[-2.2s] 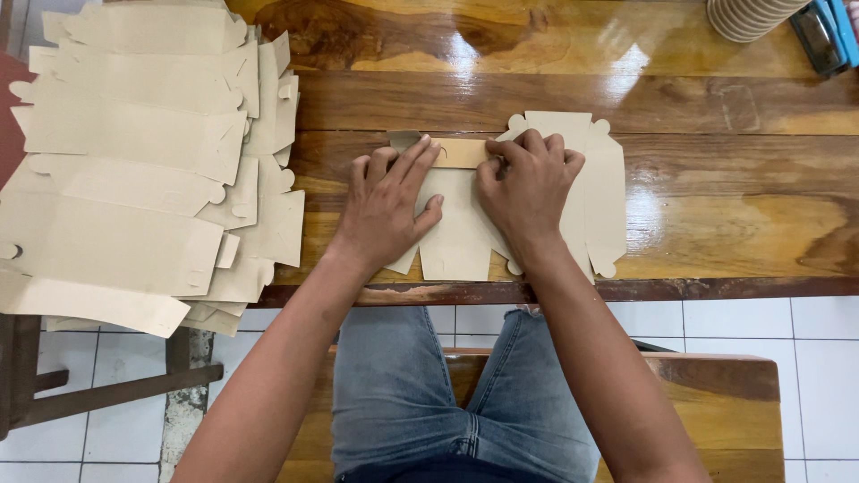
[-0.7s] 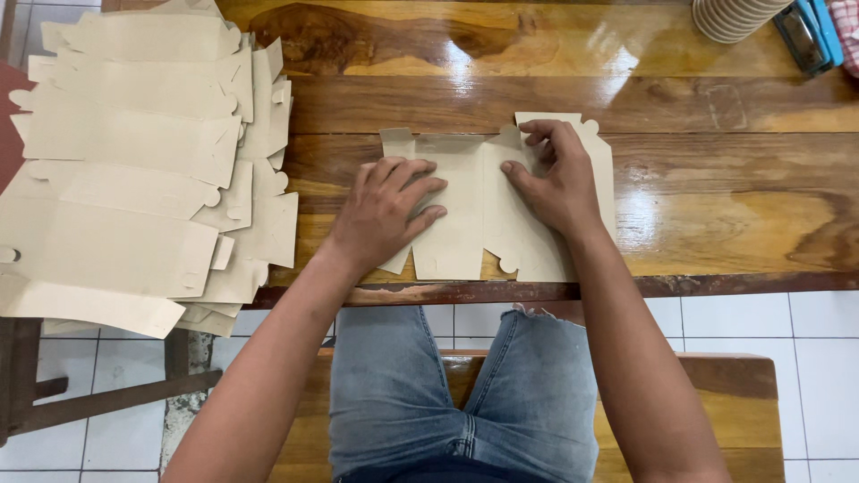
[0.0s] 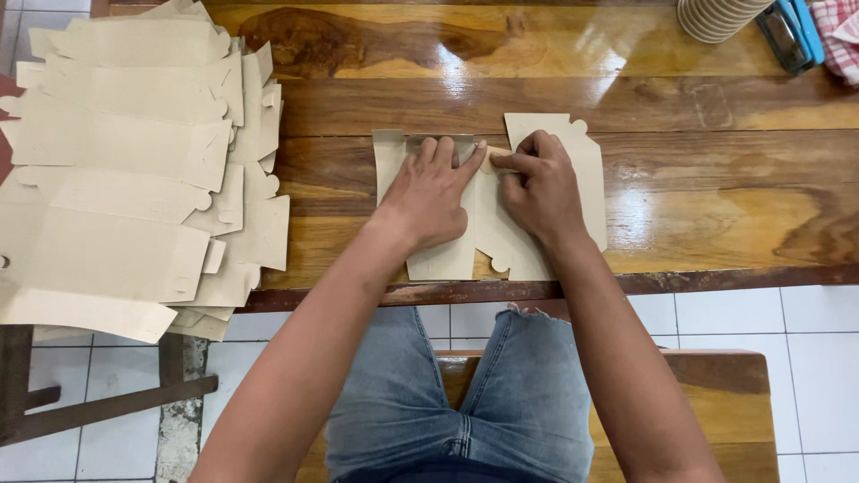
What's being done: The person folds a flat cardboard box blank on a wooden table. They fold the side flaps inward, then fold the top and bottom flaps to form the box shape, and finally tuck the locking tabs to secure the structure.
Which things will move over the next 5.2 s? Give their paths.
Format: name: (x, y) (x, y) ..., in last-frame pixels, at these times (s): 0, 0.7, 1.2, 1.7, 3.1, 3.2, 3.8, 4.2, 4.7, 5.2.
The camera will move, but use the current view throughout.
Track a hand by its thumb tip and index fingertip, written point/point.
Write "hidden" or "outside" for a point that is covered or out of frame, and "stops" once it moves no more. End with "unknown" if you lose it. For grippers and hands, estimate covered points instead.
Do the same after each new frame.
left hand: (445, 209)/(480, 155) (485, 181)/(481, 151) (486, 181)/(481, 149) (484, 181)/(482, 151) (485, 183)/(483, 152) (485, 182)/(482, 151) (485, 183)/(479, 150) (484, 185)/(468, 163) (488, 197)/(485, 176) (510, 223)/(496, 177)
right hand: (515, 173)/(494, 163) (510, 167)/(490, 149) (516, 158)/(505, 153) (516, 159)/(506, 153) (511, 162)/(493, 152) (511, 161)/(494, 153) (521, 160)/(507, 154) (521, 164)/(511, 145) (514, 149)/(514, 144) (542, 141)/(537, 130)

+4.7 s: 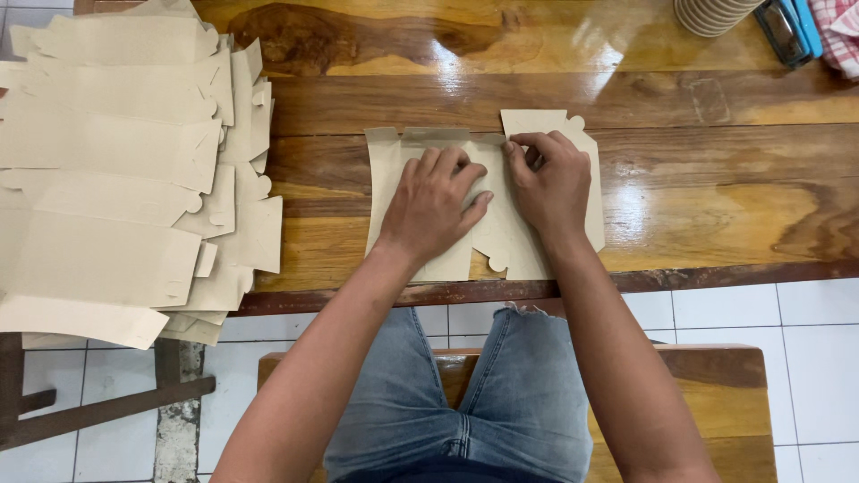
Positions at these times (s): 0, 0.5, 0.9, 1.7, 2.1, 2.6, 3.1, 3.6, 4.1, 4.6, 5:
left hand: (485, 196)/(482, 175) (507, 222)/(492, 176) (504, 216)/(493, 177) (490, 202)/(493, 177) (493, 202)/(492, 176) (495, 205)/(511, 164) (512, 204)/(521, 165) stops
right hand: (510, 147)/(511, 142) (538, 139)/(534, 127) (549, 166)/(544, 143) (547, 172)/(534, 113) (545, 175)/(534, 170) (541, 194)/(531, 180) (532, 181)/(530, 169) (542, 173)/(537, 156) (548, 171)/(533, 145) (559, 171)/(554, 157) (558, 173)/(552, 153)

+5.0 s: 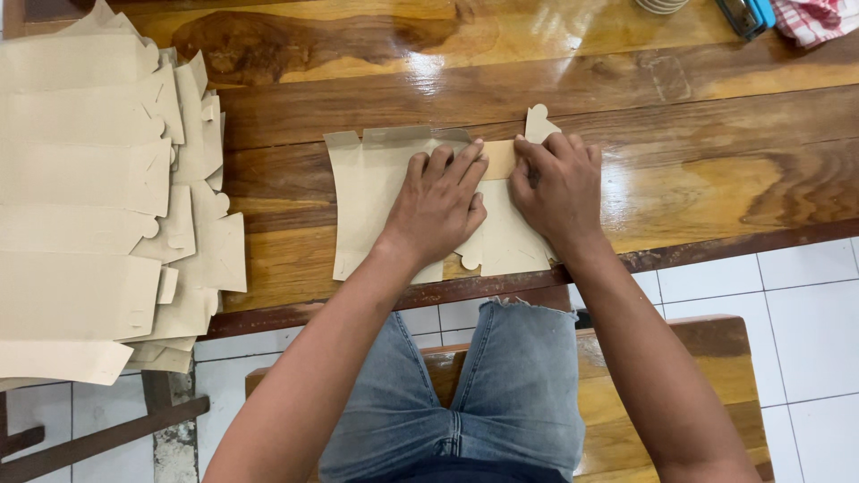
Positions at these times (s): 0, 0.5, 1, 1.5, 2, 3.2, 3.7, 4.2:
left hand: (478, 198)/(483, 162) (478, 200)/(485, 160) (477, 198)/(486, 160) (479, 200)/(470, 186) (481, 201)/(484, 179) (489, 207)/(488, 177) (494, 208)/(497, 179) (525, 190)/(530, 153)
right hand: (523, 163)/(516, 144) (524, 161)/(510, 146) (527, 160)/(519, 146) (548, 151)/(528, 128) (546, 162)/(546, 120) (541, 158)/(544, 132) (553, 157)/(542, 143) (548, 154)/(543, 143)

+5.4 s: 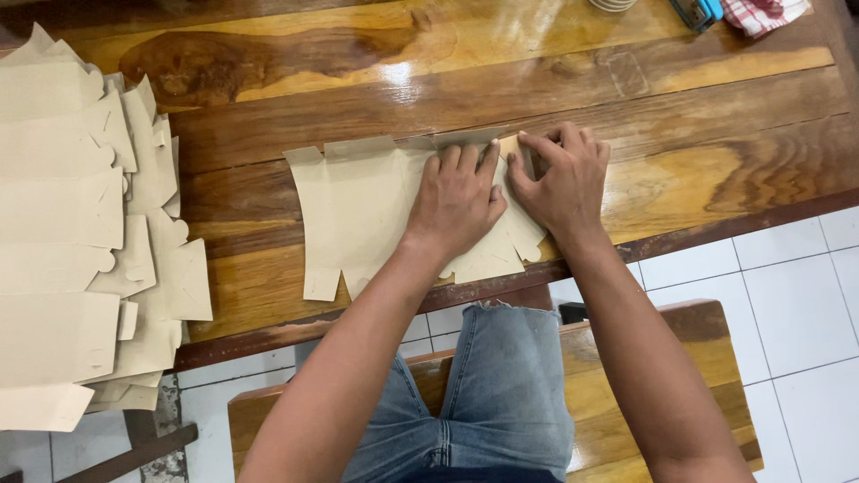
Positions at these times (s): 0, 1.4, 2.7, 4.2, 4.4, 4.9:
left hand: (497, 193)/(496, 145) (498, 192)/(490, 172) (491, 190)/(489, 172) (368, 229)/(352, 197) (350, 217)/(347, 197) (377, 272)/(364, 247)
right hand: (514, 156)/(519, 139) (517, 168)/(520, 127) (515, 142)/(530, 138) (413, 242)/(452, 186) (412, 242)/(449, 184) (410, 195)/(452, 171)

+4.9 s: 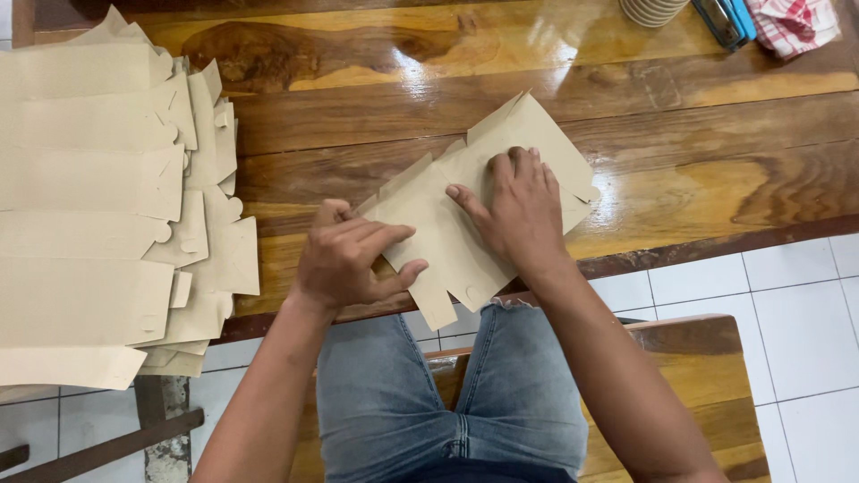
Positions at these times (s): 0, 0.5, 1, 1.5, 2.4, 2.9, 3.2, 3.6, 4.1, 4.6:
flat beige cardboard box blank: (470, 212) (488, 201) (483, 201) (476, 200) (465, 191) stops
left hand: (420, 259)/(408, 235) (389, 224)/(384, 206) (401, 235)/(386, 164) (394, 241)/(389, 185) (374, 188)/(368, 167) (379, 189)/(368, 146) (377, 190)/(367, 147) (378, 191)/(366, 152) (366, 190)/(367, 166) (371, 176)/(367, 164)
right hand: (452, 188)/(491, 169) (473, 232)/(452, 183) (491, 228)/(437, 210) (522, 232)/(513, 189) (515, 220)/(499, 175) (513, 217)/(498, 173) (510, 210)/(493, 173) (412, 171)/(395, 138) (411, 187)/(387, 179) (415, 188)/(377, 166)

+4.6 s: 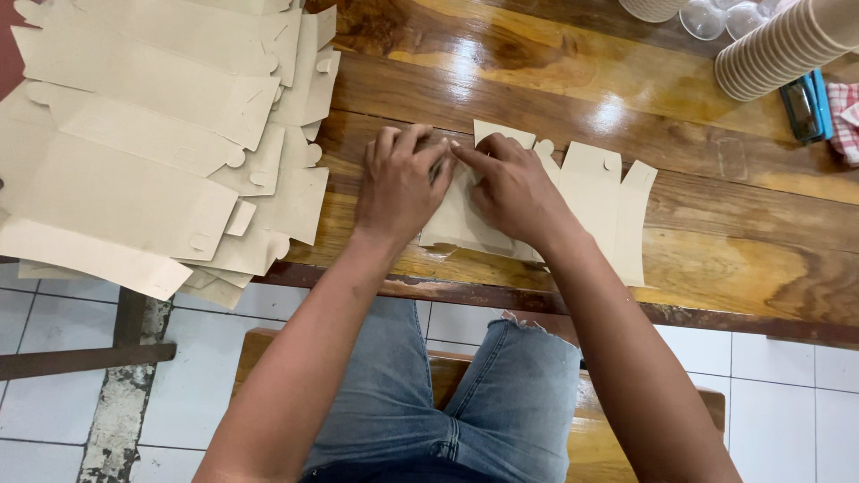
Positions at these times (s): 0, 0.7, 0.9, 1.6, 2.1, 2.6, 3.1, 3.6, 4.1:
left hand: (449, 162)/(448, 150) (450, 167)/(445, 145) (456, 166)/(462, 162) (452, 162)/(450, 161) (450, 165)/(450, 146) (450, 169)/(448, 131) (448, 169)/(449, 121) (465, 194)/(450, 127) (472, 197)/(461, 179)
right hand: (486, 186)/(455, 154) (500, 183)/(473, 166) (493, 186)/(471, 165) (494, 187)/(470, 163) (488, 192)/(461, 155) (492, 191)/(468, 159) (496, 192)/(468, 160) (486, 191)/(473, 157) (527, 194)/(516, 168)

